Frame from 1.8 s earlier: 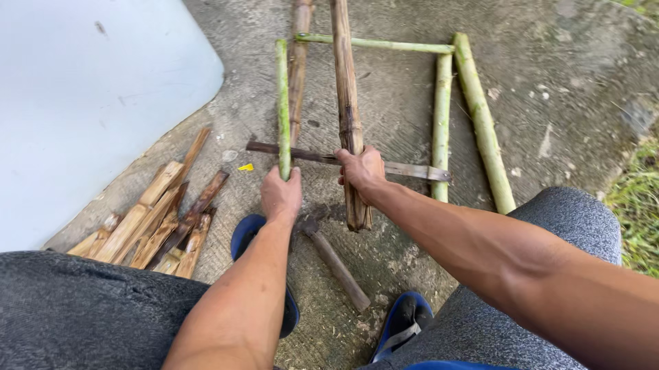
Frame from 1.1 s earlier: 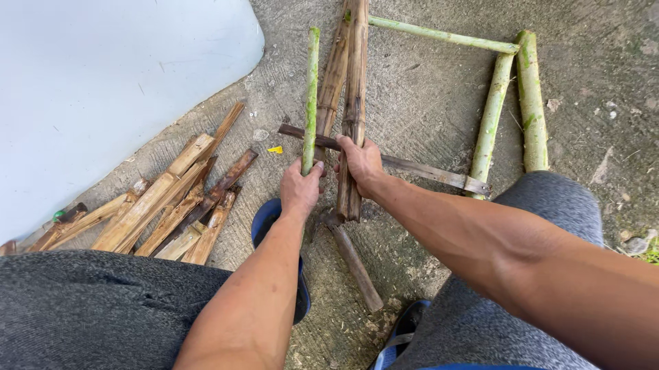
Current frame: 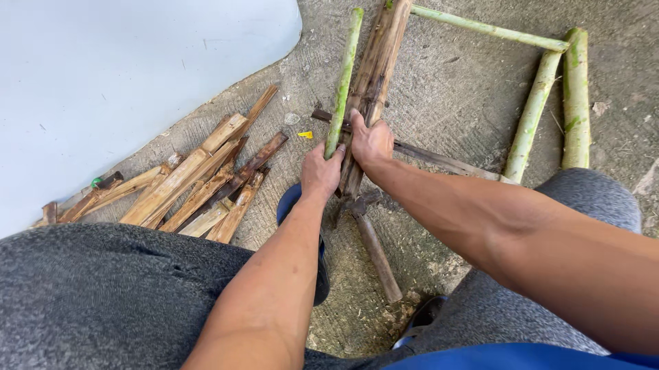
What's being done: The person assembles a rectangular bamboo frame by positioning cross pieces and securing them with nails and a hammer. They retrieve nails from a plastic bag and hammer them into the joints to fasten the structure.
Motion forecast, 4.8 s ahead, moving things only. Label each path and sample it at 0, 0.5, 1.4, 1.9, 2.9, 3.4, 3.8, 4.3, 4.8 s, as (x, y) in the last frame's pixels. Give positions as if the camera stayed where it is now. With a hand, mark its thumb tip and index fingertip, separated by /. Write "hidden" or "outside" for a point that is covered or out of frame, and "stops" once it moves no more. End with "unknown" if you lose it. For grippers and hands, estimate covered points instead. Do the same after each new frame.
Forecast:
thick brown bamboo pole: (379, 72) (377, 73) (376, 60) (400, 66) (400, 66) (400, 66) (400, 66) (406, 53) (407, 51)
thin curved green stick: (336, 123) (336, 116) (331, 113) (337, 117) (479, 155) (525, 198) (533, 215) (505, 196) (506, 183)
left hand: (343, 146)/(335, 142) (346, 141)/(340, 141) (335, 130)/(326, 137) (337, 135)/(327, 133) (387, 163)/(371, 152) (425, 173)/(410, 160) (406, 163)/(378, 120) (399, 140)/(370, 103) (428, 116)/(435, 115)
right hand: (353, 113)/(369, 131) (347, 116)/(362, 142) (343, 124)/(358, 141) (355, 124)/(363, 139) (511, 146)/(489, 160) (471, 187)/(473, 175) (502, 204)/(502, 194) (463, 176)/(472, 173) (470, 172)/(480, 172)

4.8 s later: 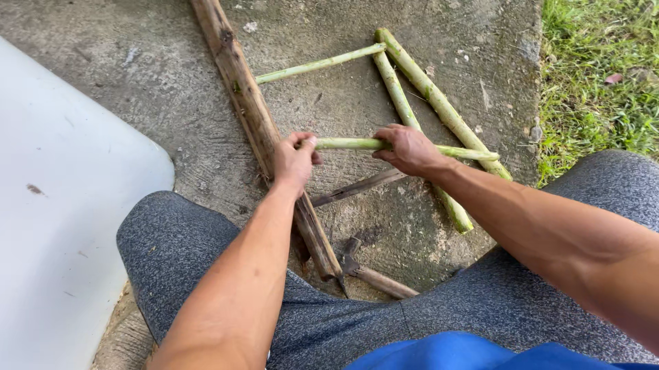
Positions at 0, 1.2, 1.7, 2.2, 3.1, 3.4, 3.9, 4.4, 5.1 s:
thin curved green stick: (402, 146) (452, 149) (400, 135) (398, 137) (434, 130) (437, 131) (506, 298) stops
claw hammer: (383, 282) (383, 282) (383, 282) (376, 265) (423, 215) (423, 212) (428, 214) stops
left hand: (313, 140)/(316, 135) (256, 148)/(260, 153) (248, 151)/(253, 157) (259, 139)/(265, 146) (323, 165)/(320, 168) (345, 190)/(329, 184) (335, 210)/(327, 210) (301, 289)/(301, 297) outside
right hand: (374, 157)/(378, 151) (412, 131)/(419, 120) (365, 272)/(385, 268) (364, 273)/(369, 265) (412, 230)/(409, 223) (406, 219)/(408, 212) (367, 195)/(372, 197) (323, 230)/(327, 229) (348, 359)/(340, 345)

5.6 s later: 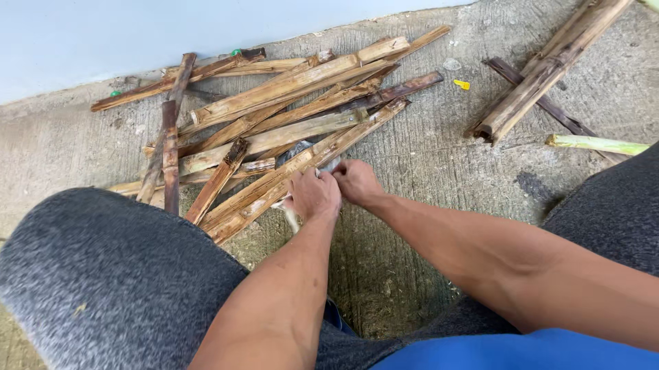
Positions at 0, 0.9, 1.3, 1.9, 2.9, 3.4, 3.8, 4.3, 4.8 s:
clear plastic bag of nails: (309, 185) (314, 172) (308, 176) (340, 159) (346, 167) (347, 172) (337, 178) stops
long pale bamboo slat: (309, 164) (295, 145) (298, 142) (303, 153) (314, 165) (314, 165) (314, 165) (314, 165) hidden
small metal nail: hidden hidden hidden hidden hidden hidden (365, 170) (460, 155) (473, 158)
left hand: (323, 173)/(321, 178) (283, 112)/(278, 123) (305, 180)/(281, 170) (312, 143)/(267, 128) (363, 179)/(358, 172) (370, 176)/(356, 172) (374, 162)/(371, 160) (479, 152)/(472, 149) (497, 158)/(487, 156)
right hand: (336, 177)/(336, 179) (328, 170)/(336, 168) (340, 134)/(339, 141) (374, 114)/(384, 111) (374, 179)/(369, 169) (380, 178)/(373, 171) (416, 171)/(411, 168) (559, 169)/(553, 176) (564, 168)/(557, 174)

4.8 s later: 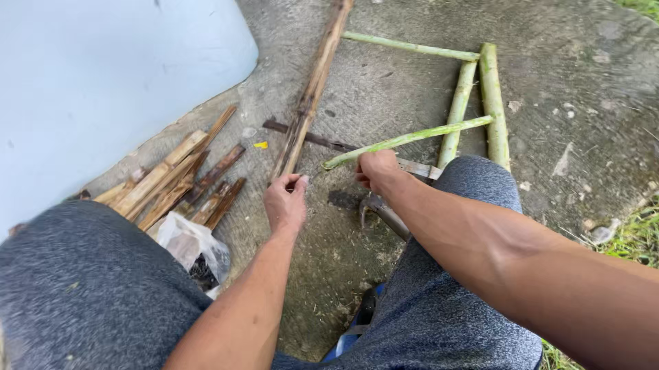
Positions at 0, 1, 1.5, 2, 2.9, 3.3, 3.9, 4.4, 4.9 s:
thick brown bamboo pole: (322, 67) (339, 58) (354, 66) (356, 62) (352, 56) (352, 56) (347, 51) (356, 41) (352, 48)
thin curved green stick: (408, 138) (408, 138) (405, 148) (414, 149) (413, 87) (420, 84) (407, 73) (409, 52) (424, 41)
claw hammer: (394, 221) (396, 195) (381, 158) (382, 158) (374, 94) (380, 87) (373, 74) (378, 56) (393, 36)
left hand: (308, 178)/(303, 179) (355, 124)/(350, 125) (365, 121)/(361, 119) (367, 108)/(363, 113) (362, 110)/(357, 113) (359, 110)/(356, 113) (356, 110)/(352, 107) (359, 100)/(353, 100) (351, 105)/(344, 105)
right hand: (363, 160)/(361, 166) (407, 236)/(405, 233) (417, 166)/(428, 174) (425, 170)/(428, 176) (420, 101)/(421, 107) (430, 95)/(429, 98) (417, 87)/(420, 90) (412, 65)/(412, 72) (420, 48)/(417, 55)

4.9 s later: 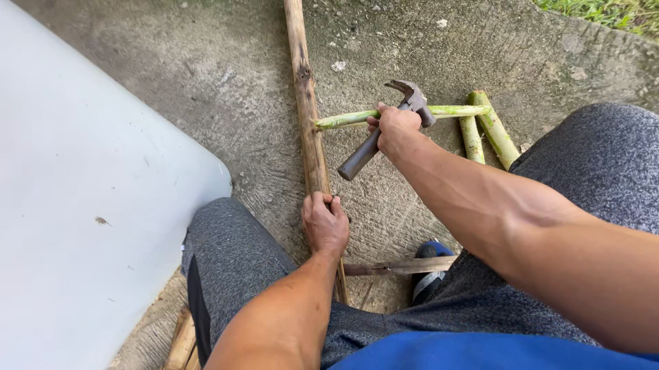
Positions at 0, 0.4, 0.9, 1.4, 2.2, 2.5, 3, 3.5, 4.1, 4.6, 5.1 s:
claw hammer: (381, 137) (368, 134) stops
small metal nail: hidden hidden hidden hidden (307, 112) (307, 109) (308, 105) (306, 104) (313, 99) (312, 104) (315, 104)
left hand: (337, 199)/(328, 202) (342, 197)/(334, 202) (345, 199)/(338, 204) (326, 168)/(320, 173) (312, 110)/(307, 114) (313, 109)/(308, 109) (313, 104)/(308, 106) (314, 103)/(310, 105) (316, 101)/(316, 99) (314, 106)/(314, 104) (317, 108)/(316, 107)

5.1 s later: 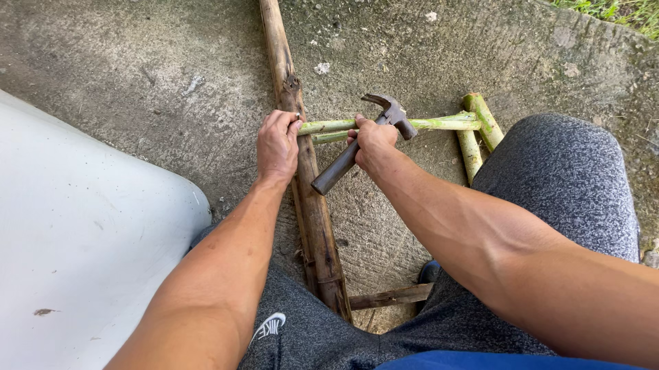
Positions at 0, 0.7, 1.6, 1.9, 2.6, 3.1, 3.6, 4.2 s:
claw hammer: (356, 148) (354, 131) (347, 125) (352, 114) (352, 154) (359, 156) (355, 126) (352, 153)
right hand: (360, 115)/(359, 124) (339, 105)/(334, 106) (324, 90)/(329, 104) (325, 81)/(328, 99) (322, 111)/(328, 128) (333, 112)/(344, 130) (322, 86)/(331, 112) (318, 111)/(329, 131)

